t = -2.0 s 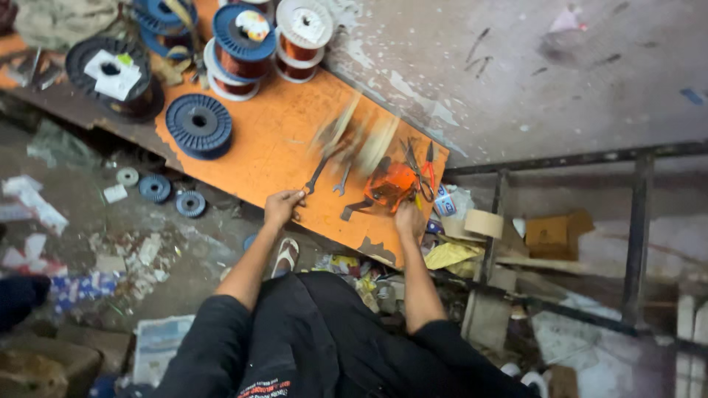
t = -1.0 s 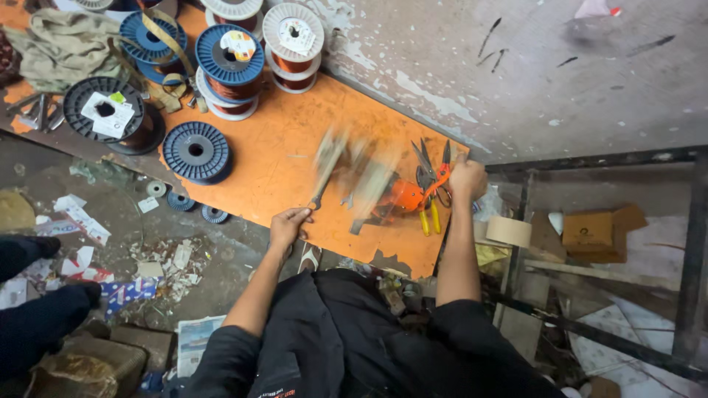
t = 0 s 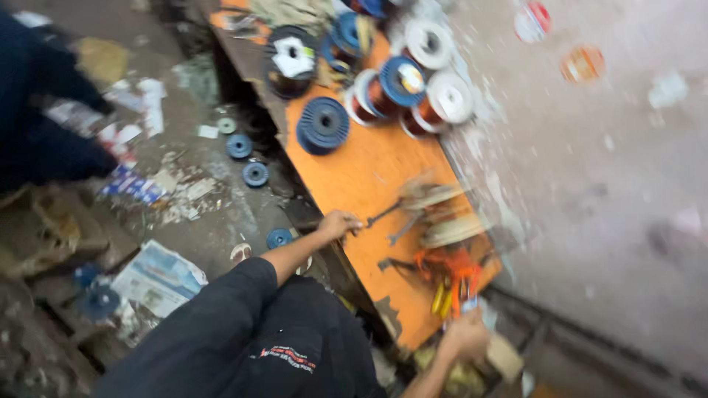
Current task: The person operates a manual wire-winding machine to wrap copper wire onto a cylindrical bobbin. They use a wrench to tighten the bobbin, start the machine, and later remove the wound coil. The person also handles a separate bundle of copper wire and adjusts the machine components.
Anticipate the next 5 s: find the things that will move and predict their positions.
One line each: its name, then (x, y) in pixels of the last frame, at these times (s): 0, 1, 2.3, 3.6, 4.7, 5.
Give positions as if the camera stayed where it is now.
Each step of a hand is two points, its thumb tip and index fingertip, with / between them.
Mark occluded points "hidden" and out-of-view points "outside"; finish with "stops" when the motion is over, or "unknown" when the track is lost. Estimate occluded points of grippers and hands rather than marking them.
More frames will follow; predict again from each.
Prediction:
winding frame with copper wire coil: (442, 216) (445, 203) (427, 238) (431, 229) (443, 228) (437, 226)
orange winder crank handle: (457, 301) (470, 293) (478, 309) (470, 324) (482, 298) (470, 307)
left hand: (360, 223)/(360, 227) (364, 228)/(365, 229) (353, 242)/(357, 243) (361, 237)/(362, 239) stops
right hand: (477, 303)/(469, 319) (463, 275)/(456, 293) (503, 297)/(492, 311) (508, 328)/(490, 338) (488, 279)/(478, 294) (457, 288)/(469, 287)

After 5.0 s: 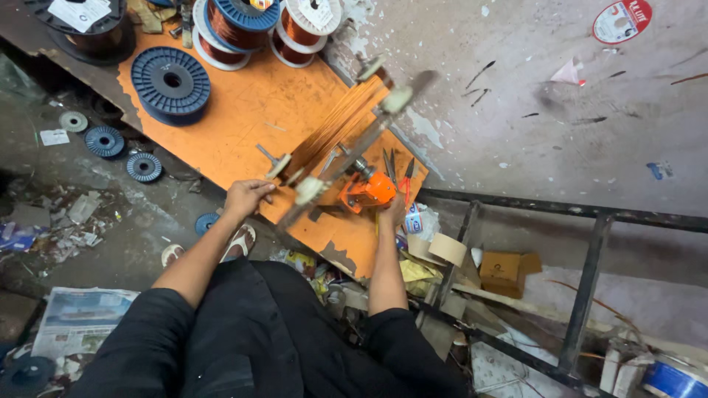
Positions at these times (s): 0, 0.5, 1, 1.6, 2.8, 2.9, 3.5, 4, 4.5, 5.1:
winding frame with copper wire coil: (341, 138) (331, 140) (320, 140) (317, 146) (338, 145) (339, 145) (346, 109) (344, 148) (341, 157) (338, 150)
orange winder crank handle: (398, 199) (385, 201) (377, 203) (391, 200) hidden hidden hidden hidden hidden hidden
left hand: (272, 186)/(275, 186) (281, 193)/(286, 192) (264, 196)/(261, 180) (256, 168)/(265, 168) (245, 115)/(233, 104) (245, 112)/(235, 107) (265, 159)/(261, 156) (334, 189)/(330, 178) (331, 177)/(327, 175) (332, 177)/(345, 158)
right hand: (381, 188)/(391, 181) (383, 190)/(387, 196) (372, 197)/(377, 201) (387, 194)/(384, 188) (362, 133)/(380, 116) (363, 133)/(382, 117) (323, 178)/(333, 157) (390, 188)/(394, 185) (384, 162)/(386, 155) (349, 164)/(337, 151)

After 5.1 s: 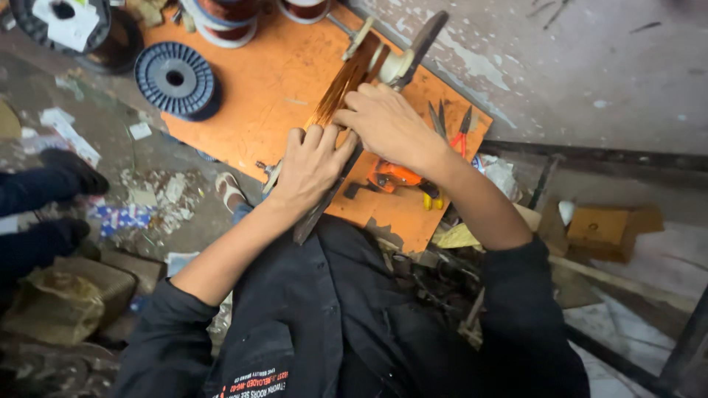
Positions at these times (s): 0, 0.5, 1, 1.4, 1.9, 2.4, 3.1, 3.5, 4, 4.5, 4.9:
winding frame with copper wire coil: (343, 116) (343, 114) (341, 123) (341, 128) (338, 122) (338, 121) (355, 122) (364, 117) (357, 114) (357, 110) (350, 122)
left hand: (338, 152)/(351, 127) (331, 137)/(330, 120) (322, 161)/(321, 146) (322, 157)/(319, 153) (335, 161)/(336, 149) (331, 152)/(321, 150) (344, 125)/(358, 111) (347, 128)/(362, 112) (345, 140)/(357, 128) (350, 144)/(356, 107) (237, 76)/(241, 77)
right hand: (360, 132)/(343, 117) (359, 134)/(342, 118) (352, 139)/(325, 131) (354, 145)/(329, 138) (348, 127)/(340, 120) (344, 131)/(335, 120) (388, 121)/(380, 115) (365, 134)/(370, 126) (365, 115)/(369, 108) (396, 126)/(396, 116) (455, 140)/(452, 133)

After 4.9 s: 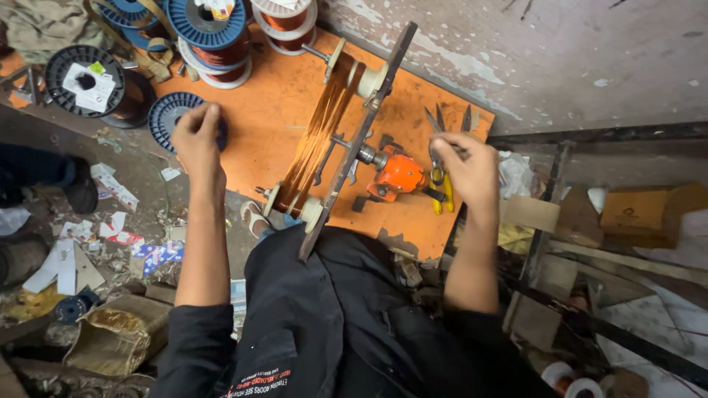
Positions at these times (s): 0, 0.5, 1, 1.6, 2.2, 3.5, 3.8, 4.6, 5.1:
winding frame with copper wire coil: (332, 138) (331, 122) (335, 105) (348, 95) (344, 76) (340, 114) (348, 91) (337, 96) (344, 116)
orange winder crank handle: hidden (426, 179) (424, 166) (408, 167) (398, 171) (435, 134) (431, 141) (425, 167) (447, 132)
left hand: (223, 110)/(229, 110) (284, 212)/(275, 188) (288, 236)/(292, 223) (263, 247)/(273, 243) (268, 240)/(279, 236) (284, 219)/(294, 216) (283, 219)/(294, 217) (285, 213)/(296, 212) (290, 208)/(300, 207)
right hand: (438, 143)/(434, 136) (416, 198)/(433, 181) (414, 178)/(427, 171) (402, 187)/(415, 177) (387, 193)/(405, 196) (453, 111)/(451, 125) (421, 131)/(428, 138) (445, 157)/(445, 177) (478, 98)/(478, 118)

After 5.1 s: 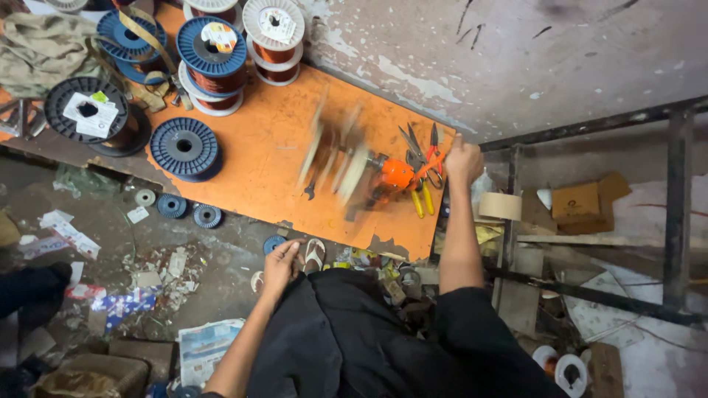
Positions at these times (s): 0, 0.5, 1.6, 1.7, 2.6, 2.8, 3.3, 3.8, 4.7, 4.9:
winding frame with copper wire coil: (337, 155) (348, 129) (344, 139) (345, 137) (354, 124) (363, 130) (364, 133) (360, 119) (354, 129) (349, 149)
orange winder crank handle: (434, 164) (421, 166) (439, 168) (437, 165) (415, 187) (426, 192) (449, 166) (432, 163) (440, 178) (449, 167)
left hand: (295, 245)/(304, 243) (294, 247)/(303, 245) (297, 240)/(306, 237) (296, 239)/(305, 237) (301, 242)/(310, 241) (306, 240)/(314, 238) (308, 234)/(315, 232) (307, 237)/(315, 236) (309, 232)/(318, 230) (310, 232)/(317, 230)
right hand: (458, 133)/(459, 150) (415, 158)/(419, 166) (468, 140)/(465, 159) (464, 135)/(464, 152) (420, 191)/(423, 202) (438, 193)/(441, 208) (472, 137)/(474, 154) (423, 153)/(427, 163) (474, 154)/(473, 173) (480, 135)/(481, 153)

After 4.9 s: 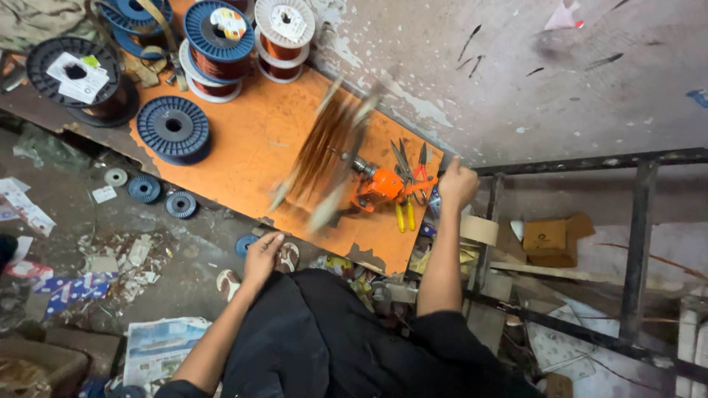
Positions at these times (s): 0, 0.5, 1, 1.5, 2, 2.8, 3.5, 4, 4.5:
winding frame with copper wire coil: (329, 157) (335, 148) (346, 142) (339, 149) (337, 145) (353, 122) (342, 147) (351, 130) (343, 140)
orange winder crank handle: (424, 185) (416, 169) (398, 198) (424, 187) (418, 170) (406, 198) (428, 175) (411, 184) (409, 200)
right hand: (455, 158)/(454, 174) (411, 162)/(413, 171) (404, 201)/(405, 216) (459, 166)/(449, 181) (435, 146)/(436, 163) (419, 202)/(420, 216) (455, 150)/(454, 165) (410, 176)/(413, 182) (428, 199)/(426, 216)

